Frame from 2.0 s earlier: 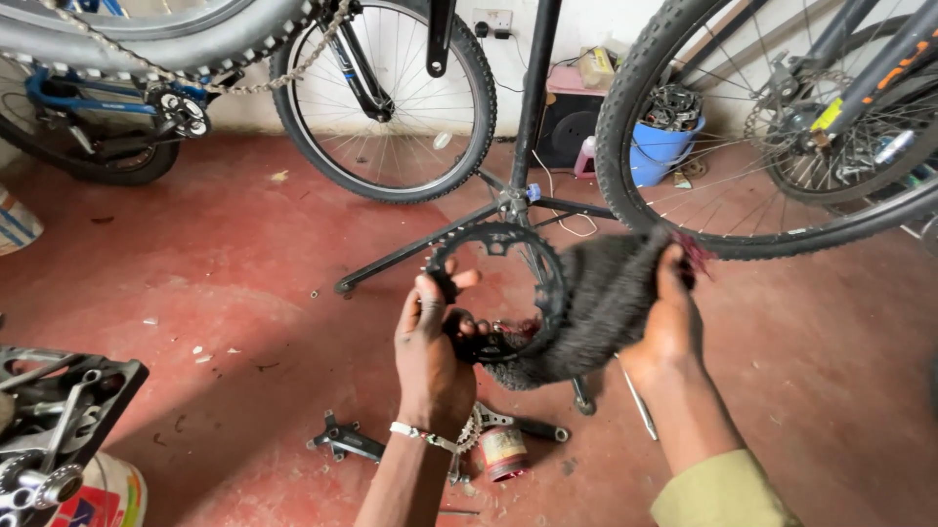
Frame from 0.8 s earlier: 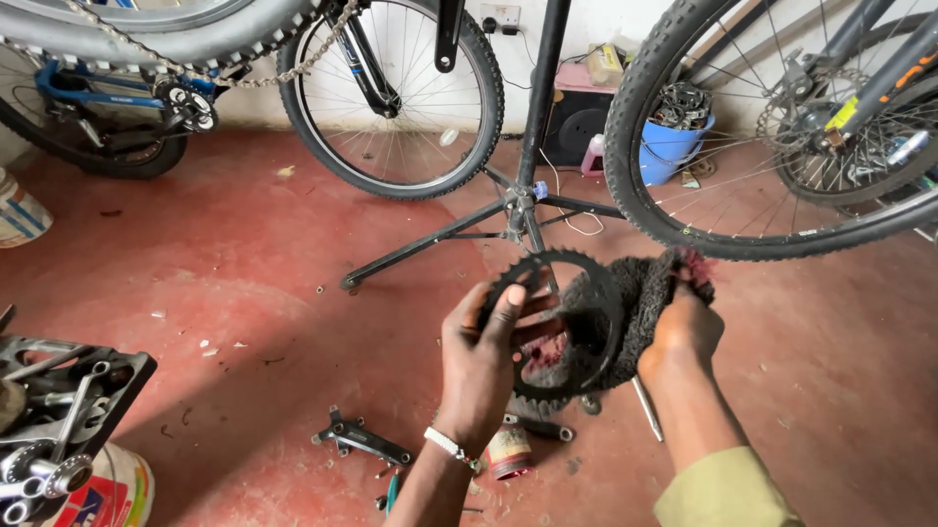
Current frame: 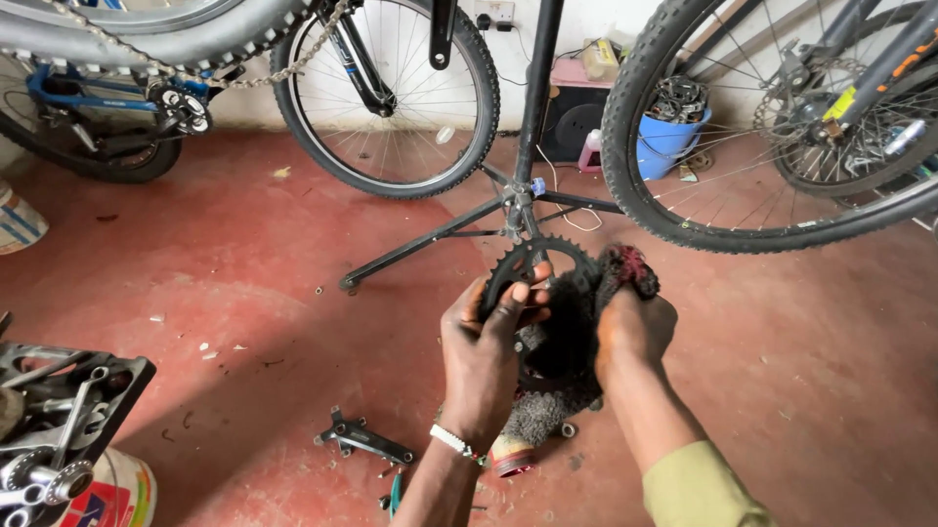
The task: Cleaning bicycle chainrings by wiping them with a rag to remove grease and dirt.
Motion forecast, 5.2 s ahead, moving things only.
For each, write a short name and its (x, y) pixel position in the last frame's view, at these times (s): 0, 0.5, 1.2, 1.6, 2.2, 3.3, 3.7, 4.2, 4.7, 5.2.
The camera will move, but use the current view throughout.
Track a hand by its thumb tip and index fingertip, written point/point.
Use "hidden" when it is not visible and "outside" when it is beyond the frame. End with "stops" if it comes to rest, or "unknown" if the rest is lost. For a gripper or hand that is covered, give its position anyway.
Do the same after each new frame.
black toothed chainring: (542, 305) (494, 276) (509, 304) (530, 310) (533, 313) (490, 290) (484, 314) (523, 347) (549, 361) (532, 295)
dark grey fuzzy rag: (579, 329) (583, 313) (556, 320) (575, 328) (594, 311) (550, 288) (575, 313) (549, 281) (606, 345) (651, 249)
left hand: (527, 284)/(535, 270) (444, 263)/(453, 248) (459, 273)/(471, 257) (491, 281)/(498, 257) (487, 276)/(494, 257) (408, 242)/(438, 264) (423, 273)/(436, 252) (513, 289)/(527, 269) (549, 309)/(565, 282) (454, 268)/(466, 237)
right hand: (615, 284)/(609, 289) (632, 253)/(604, 254) (557, 263)/(569, 261) (617, 276)/(621, 282) (610, 247)/(619, 250) (522, 303)/(550, 266) (555, 306)/(561, 287) (542, 287)/(566, 267) (625, 261)/(632, 289) (661, 247)/(660, 246)

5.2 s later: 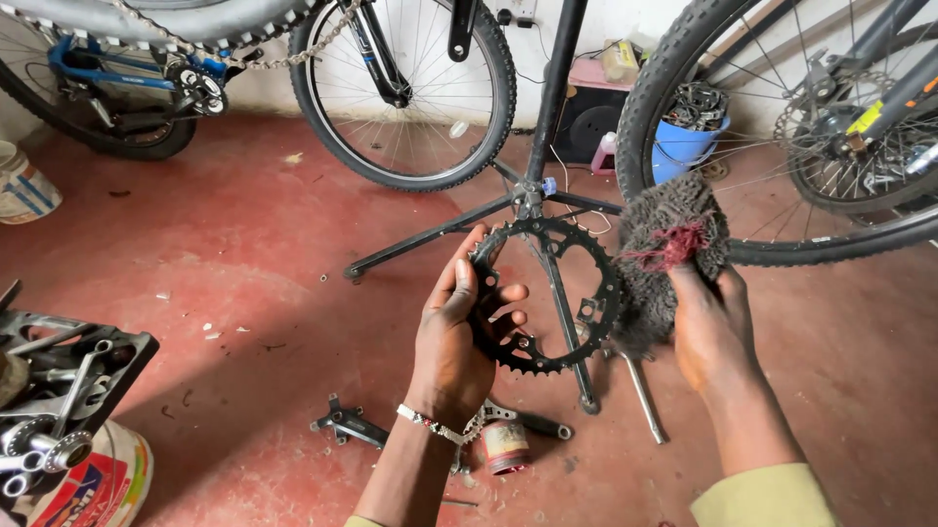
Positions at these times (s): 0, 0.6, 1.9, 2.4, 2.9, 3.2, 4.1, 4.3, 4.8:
black toothed chainring: (542, 296) (536, 339) (534, 297) (551, 316) (526, 306) (541, 314) (520, 338) (532, 359) (547, 367)
dark grey fuzzy rag: (667, 256) (598, 304) (640, 280) (600, 310) (578, 299) (597, 301) (544, 311) (585, 357) (569, 351)
left hand: (465, 263)/(479, 234) (502, 275)/(507, 273) (459, 267)/(482, 258) (493, 281)/(511, 273) (468, 274)/(488, 266) (483, 281)/(501, 272) (476, 267)/(485, 283) (530, 290)/(533, 315) (530, 299)/(543, 307)
right hand: (677, 255)/(676, 254) (578, 291)/(588, 268) (685, 235)/(650, 227) (623, 268)/(632, 271) (569, 284)/(586, 275) (604, 268)/(619, 269) (567, 290)/(528, 275) (547, 322)/(574, 243) (566, 260)/(582, 300)

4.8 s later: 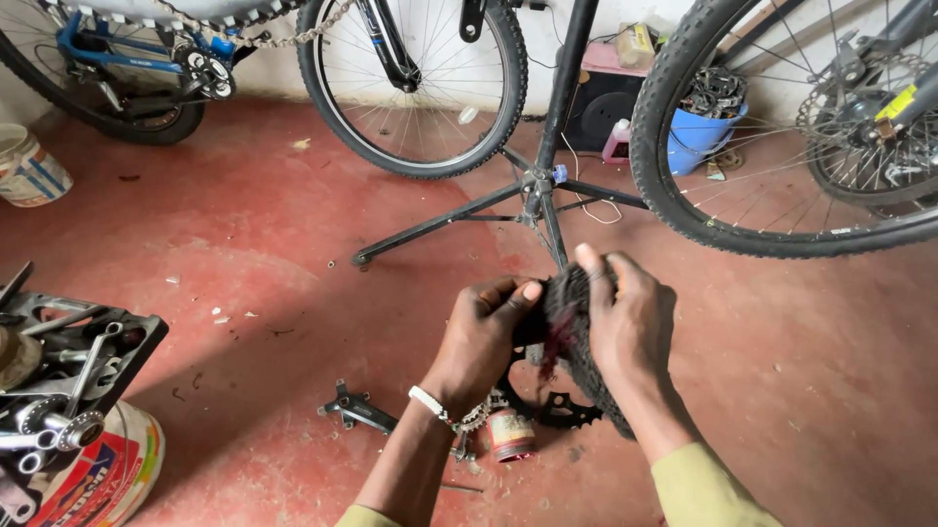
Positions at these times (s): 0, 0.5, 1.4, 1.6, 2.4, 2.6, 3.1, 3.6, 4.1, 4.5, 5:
black toothed chainring: (557, 356) (555, 339) (594, 332) (581, 306) (553, 269) (544, 266) (521, 245) (532, 273) (524, 305) (544, 291) (557, 314)
dark grey fuzzy rag: (580, 340) (585, 323) (644, 317) (684, 309) (666, 341) (654, 353) (578, 309) (591, 318) (604, 319) (587, 264) (579, 281)
left hand: (541, 286)/(554, 294) (543, 280)/(557, 278) (580, 284)/(600, 284) (533, 250)/(568, 251) (472, 230)/(519, 224) (475, 231)/(510, 224) (428, 230)/(463, 200) (481, 236)/(483, 269) (499, 248)/(530, 255) (537, 269)/(546, 237) (553, 329)/(563, 269)
right hand: (579, 247)/(595, 288) (615, 228)/(623, 279) (682, 252)/(670, 302) (681, 258)/(678, 296) (693, 245)/(716, 287) (686, 243)/(708, 312) (665, 232)/(604, 238) (585, 278)/(589, 263) (616, 264)/(637, 253) (570, 267)/(592, 248) (567, 289)/(570, 260)

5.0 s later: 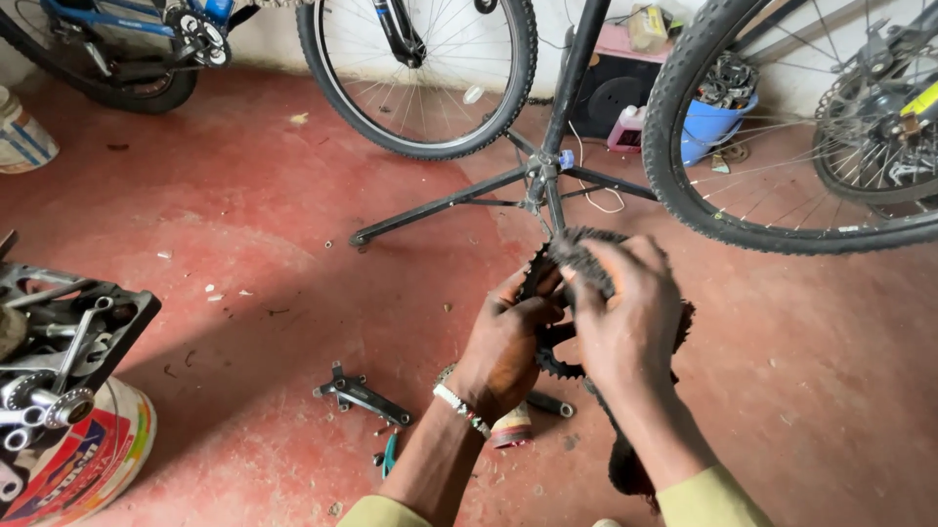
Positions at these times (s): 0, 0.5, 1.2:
black toothed chainring: (569, 305) (572, 303) (530, 275)
dark grey fuzzy rag: (594, 271) (586, 268) (593, 337)
left hand: (563, 319)/(576, 257) (565, 316)/(577, 264) (509, 246)/(520, 239)

